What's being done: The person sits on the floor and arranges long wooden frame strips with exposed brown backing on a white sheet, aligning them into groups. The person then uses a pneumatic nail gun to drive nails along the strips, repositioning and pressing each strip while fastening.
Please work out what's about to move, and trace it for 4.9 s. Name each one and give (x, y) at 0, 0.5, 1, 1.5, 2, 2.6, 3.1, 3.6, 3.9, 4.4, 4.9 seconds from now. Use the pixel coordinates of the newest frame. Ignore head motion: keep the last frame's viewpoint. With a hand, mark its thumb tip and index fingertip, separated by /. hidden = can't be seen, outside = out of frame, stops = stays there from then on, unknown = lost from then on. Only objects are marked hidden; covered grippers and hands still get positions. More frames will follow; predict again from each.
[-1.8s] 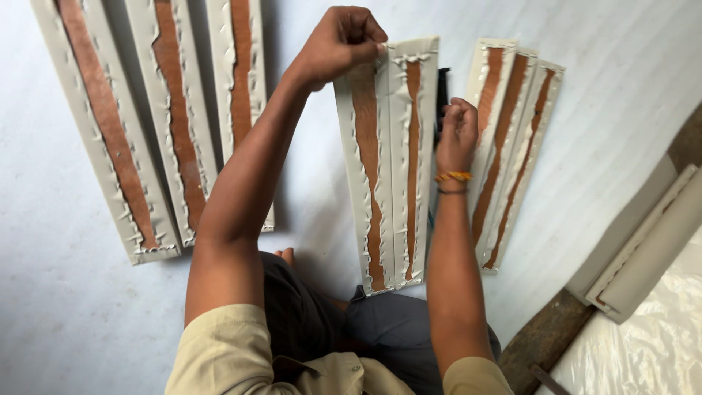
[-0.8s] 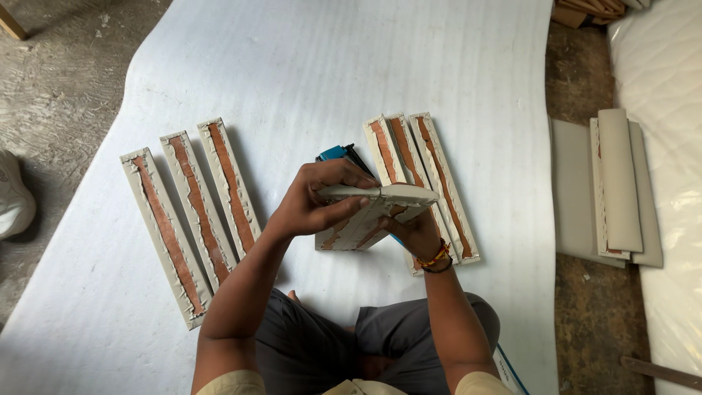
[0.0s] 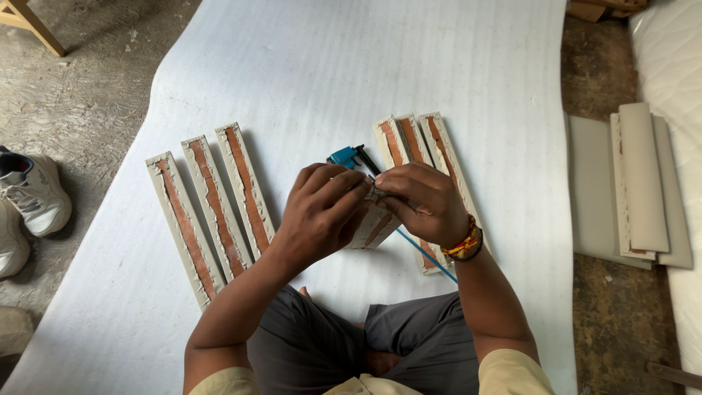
pair of beige wrapped wooden strips: (370, 222) (392, 207) (422, 199) (392, 195) (378, 191) (358, 195) (314, 204) (320, 217) (321, 222) (318, 218) (315, 216)
left hand: (366, 200)/(368, 186) (384, 199)/(390, 183) (408, 194)/(420, 180) (391, 159)/(393, 146) (370, 141)/(382, 131) (352, 117)/(345, 116) unknown
right hand: (379, 200)/(379, 183) (403, 200)/(412, 185) (430, 197)/(441, 184) (406, 171)/(412, 147) (402, 168)/(405, 139) (378, 137)/(371, 126) (334, 174)/(335, 182) (332, 201)/(339, 207) (344, 221)/(349, 224) (336, 211)/(343, 219) (332, 197)/(338, 201)

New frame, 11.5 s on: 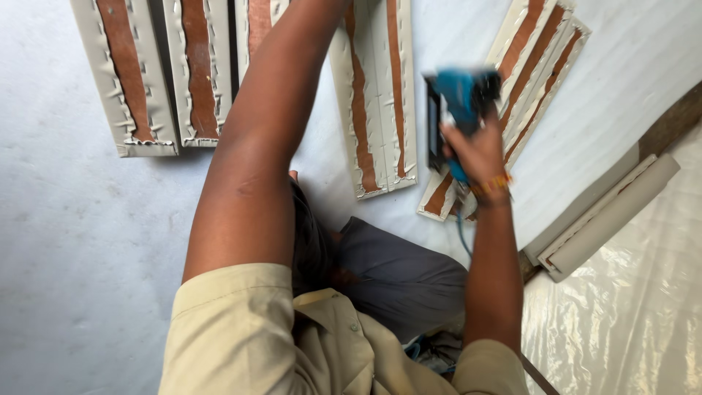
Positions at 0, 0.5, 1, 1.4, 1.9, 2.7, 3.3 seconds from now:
pair of beige wrapped wooden strips: hidden (379, 80) (392, 89) (399, 91) (399, 77) (399, 77) (399, 90)
blue pneumatic nail gun: (461, 115) (505, 231) (491, 253) (483, 250) (487, 252) (489, 259) (489, 259)
narrow beige wrapped wooden strip: (507, 60) (507, 60) (507, 60) (507, 60) (507, 60) (507, 60) (483, 130)
wide beige wrapped wooden strip: (259, 22) (259, 22) (259, 22) (259, 22) outside outside outside
wide beige wrapped wooden strip: (199, 49) (199, 49) (199, 49) (199, 49) (199, 49) (182, 6) outside
right hand: (446, 127)/(470, 95) (489, 238)/(514, 232) (473, 250)/(494, 248) (464, 245)/(484, 244) (478, 247)/(486, 240) (424, 183)/(431, 174) (444, 142)/(470, 150)

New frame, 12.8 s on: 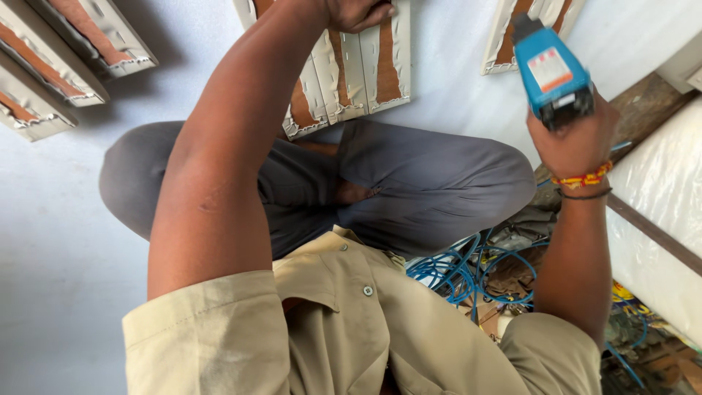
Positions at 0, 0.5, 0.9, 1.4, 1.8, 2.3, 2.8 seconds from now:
blue pneumatic nail gun: (552, 75) (411, 97) (415, 88) stops
right hand: (534, 111)/(555, 108) (410, 126)/(418, 123) (408, 117)/(417, 115) (402, 121)/(409, 123) (406, 121)/(413, 127) stops

